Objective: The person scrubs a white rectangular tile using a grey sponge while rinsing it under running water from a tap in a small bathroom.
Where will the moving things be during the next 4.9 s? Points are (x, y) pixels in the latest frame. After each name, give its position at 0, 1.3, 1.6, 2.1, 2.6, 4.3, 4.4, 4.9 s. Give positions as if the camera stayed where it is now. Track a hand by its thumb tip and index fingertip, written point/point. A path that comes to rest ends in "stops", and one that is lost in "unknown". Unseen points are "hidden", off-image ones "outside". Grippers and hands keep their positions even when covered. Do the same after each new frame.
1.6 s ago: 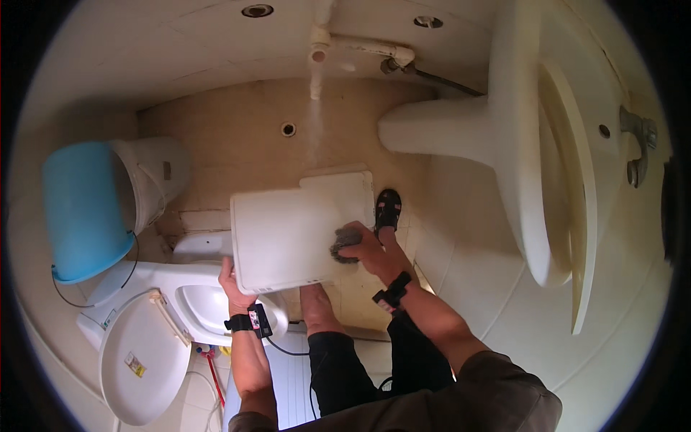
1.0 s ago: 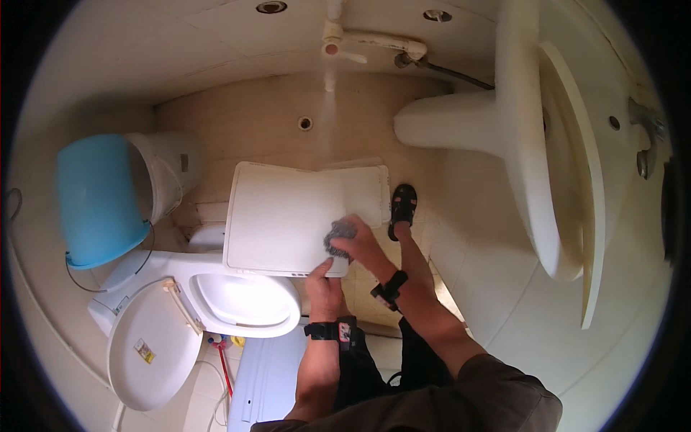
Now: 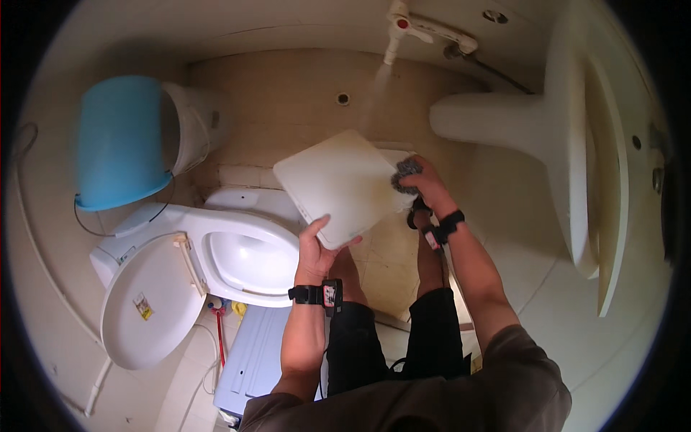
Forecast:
white rectangular plastic panel: (343, 187) (335, 189) (323, 159) (307, 153) (315, 159) (353, 173) (339, 183) (309, 163)
grey steel wool scrubber: (406, 176) (408, 158) (398, 179) (381, 177) (389, 173) (382, 134) (397, 142) (407, 229)
left hand: (325, 218)/(336, 202) (343, 249)/(340, 229) (294, 216)/(308, 199) (358, 208)/(351, 192) (355, 217)/(346, 199) (357, 227)/(358, 204) (337, 241)/(336, 219) (276, 268)/(276, 225)
right hand: (400, 177)/(398, 163) (401, 159)/(399, 148) (389, 180)/(391, 164) (374, 172)/(381, 159) (377, 174)/(385, 159) (376, 136)/(376, 120) (393, 140)/(391, 130) (404, 218)/(404, 205)

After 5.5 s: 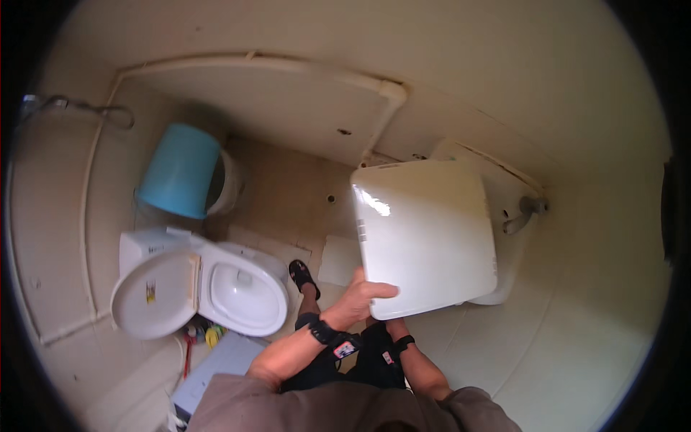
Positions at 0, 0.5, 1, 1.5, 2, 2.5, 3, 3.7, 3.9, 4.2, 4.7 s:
white rectangular plastic panel: (424, 238) (457, 237) stops
white rectangular plastic panel: (340, 260) (340, 260) (340, 260) (346, 263) (337, 241) (341, 234) (345, 244) (341, 246) (341, 249) (343, 246) (313, 219)
grey steel wool scrubber: hidden hidden (365, 283) (372, 278) (363, 264) (359, 220) (329, 229) (328, 232) (349, 218) (326, 223) (308, 248)
left hand: (390, 289)/(398, 268) (398, 298)/(406, 286) (330, 269)/(320, 266) (325, 273)/(324, 267) (340, 256)/(339, 252) (335, 252)/(337, 242) (336, 257)/(339, 251) (331, 264)/(332, 250) (336, 268)/(337, 253) (334, 263)/(333, 248) (309, 247)/(314, 239)
right hand: (382, 296)/(384, 283) (374, 302)/(374, 294) (363, 279)/(363, 277) (371, 276)/(370, 270) (362, 259)/(364, 256) (348, 223)/(357, 214) (331, 226)/(337, 217) (329, 230)/(331, 220) (345, 217)/(349, 212) (323, 229)/(328, 215) (317, 245)/(320, 228)

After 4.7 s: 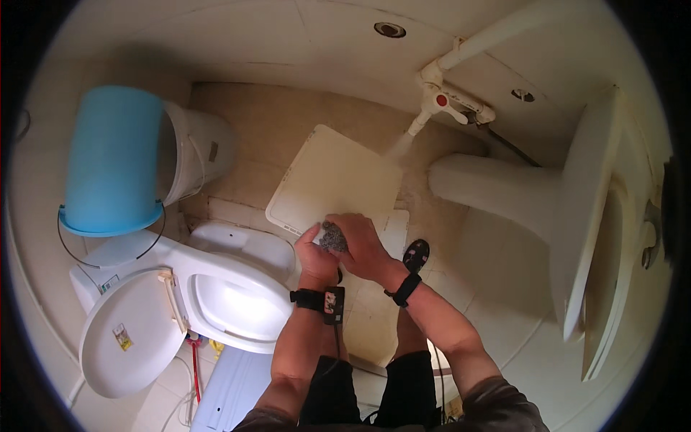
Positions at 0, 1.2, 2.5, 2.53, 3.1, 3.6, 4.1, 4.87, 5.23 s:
white rectangular plastic panel: (336, 187) (339, 206) (385, 239) (384, 238) (365, 230) (385, 235) (386, 218) (344, 189) (337, 215)
grey steel wool scrubber: (331, 238) (361, 260) (453, 261) (451, 257) (439, 224) (378, 195) (360, 193) (369, 238) (390, 228)
left hand: (331, 231)/(338, 216) (302, 235)/(326, 219) (342, 248)/(348, 228) (348, 250)/(351, 229) (349, 246)/(351, 223) (367, 256)/(372, 236) (369, 242)/(372, 220) (337, 236)/(337, 218) (319, 253)/(323, 240)
right hand: (346, 232)/(349, 205) (363, 253)/(364, 226) (438, 260)/(429, 248) (438, 257)/(428, 245) (429, 221)/(443, 205) (371, 201)/(379, 180) (369, 189)/(375, 170) (373, 231)/(375, 204) (392, 224)/(397, 205)

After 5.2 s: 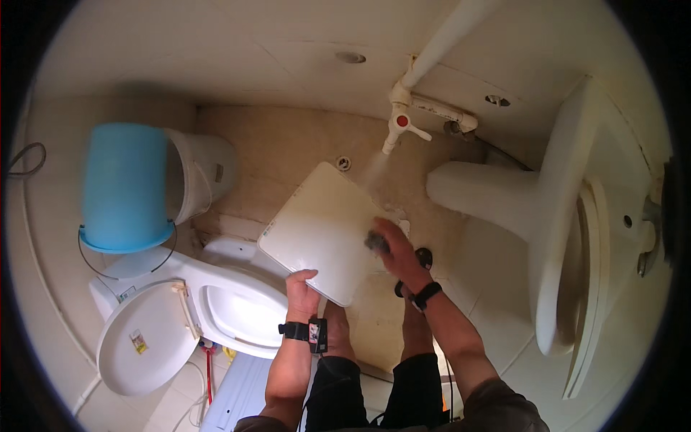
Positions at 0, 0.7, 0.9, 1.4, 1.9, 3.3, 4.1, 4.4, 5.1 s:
white rectangular plastic panel: (327, 232) (237, 218) (369, 292) (584, 311) stops
white rectangular plastic panel: (383, 248) (383, 248) (383, 248) (383, 248) (383, 248) (367, 247) (353, 258) (385, 332) (374, 326)
grey steel wool scrubber: (376, 242) (405, 288) (406, 302) (451, 313) (416, 290) (358, 253) (340, 256) (336, 330) (335, 306)
left hand: (310, 269)/(314, 256) (244, 327)/(209, 285) (276, 422)/(264, 416) (568, 370)/(613, 363) (347, 272)/(343, 262) (359, 278)/(363, 262) (344, 288)/(347, 273) (341, 325)/(354, 302) (324, 306)/(331, 308)
right hand: (378, 238)/(381, 219) (405, 279)/(410, 268) (404, 298)/(411, 285) (447, 307)/(450, 297) (411, 286)/(413, 277) (355, 254)/(357, 234) (335, 262)/(340, 234) (356, 326)/(341, 314) unknown

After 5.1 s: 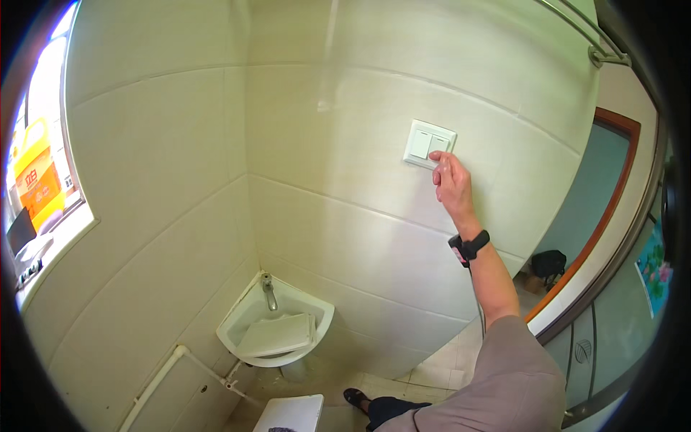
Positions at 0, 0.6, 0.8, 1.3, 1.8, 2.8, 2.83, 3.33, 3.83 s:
white rectangular plastic panel: (289, 417) (295, 418) (300, 420) (308, 425) (308, 426) outside outside outside (295, 431)
grey steel wool scrubber: (281, 429) (290, 424) (291, 426) (281, 424) outside (289, 416) (298, 420) (307, 413) outside
left hand: outside/(282, 431) (291, 422)/(282, 418) (295, 423)/(287, 422) (308, 430)/(295, 429) outside outside outside outside outside
right hand: (444, 157)/(431, 158) (302, 403)/(293, 393) (292, 426)/(280, 420) (279, 427)/(272, 419) outside (292, 417)/(281, 415) (298, 420)/(287, 417) (306, 414)/(295, 410) outside/(291, 431)

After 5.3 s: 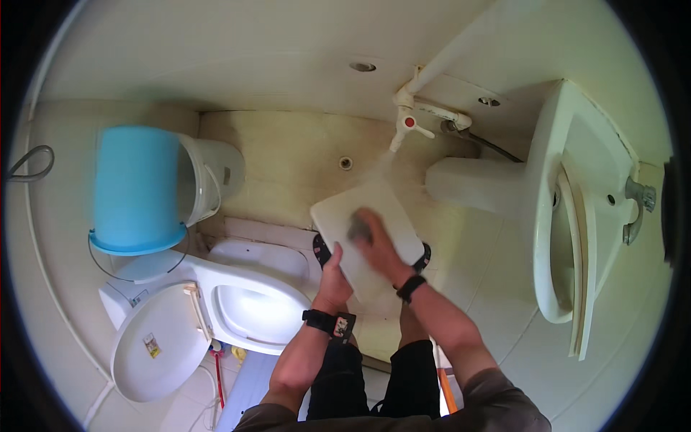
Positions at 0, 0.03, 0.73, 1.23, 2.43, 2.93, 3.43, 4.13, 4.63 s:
white rectangular plastic panel: (367, 238) (370, 241) (339, 214) (347, 251) (329, 237) (329, 212) (328, 225) (355, 217) (344, 221)
grey steel wool scrubber: (358, 227) (370, 210) (347, 254) (404, 239) (390, 239) (374, 252) (391, 237) (373, 260) (373, 266)
left hand: (336, 241)/(354, 236) (339, 241)/(357, 237) (303, 243)/(318, 233) (300, 256)/(310, 246) (306, 273)/(316, 259) (355, 252)/(346, 243) (343, 280)/(336, 260) (345, 240)/(346, 234) (350, 251)/(353, 242)
right hand: (359, 229)/(364, 204) (362, 223)/(368, 200) (348, 256)/(340, 232) (397, 245)/(398, 219) (385, 243)/(388, 223) (370, 249)/(381, 235) (384, 235)/(390, 220) (361, 260)/(369, 248) (367, 268)/(371, 252)

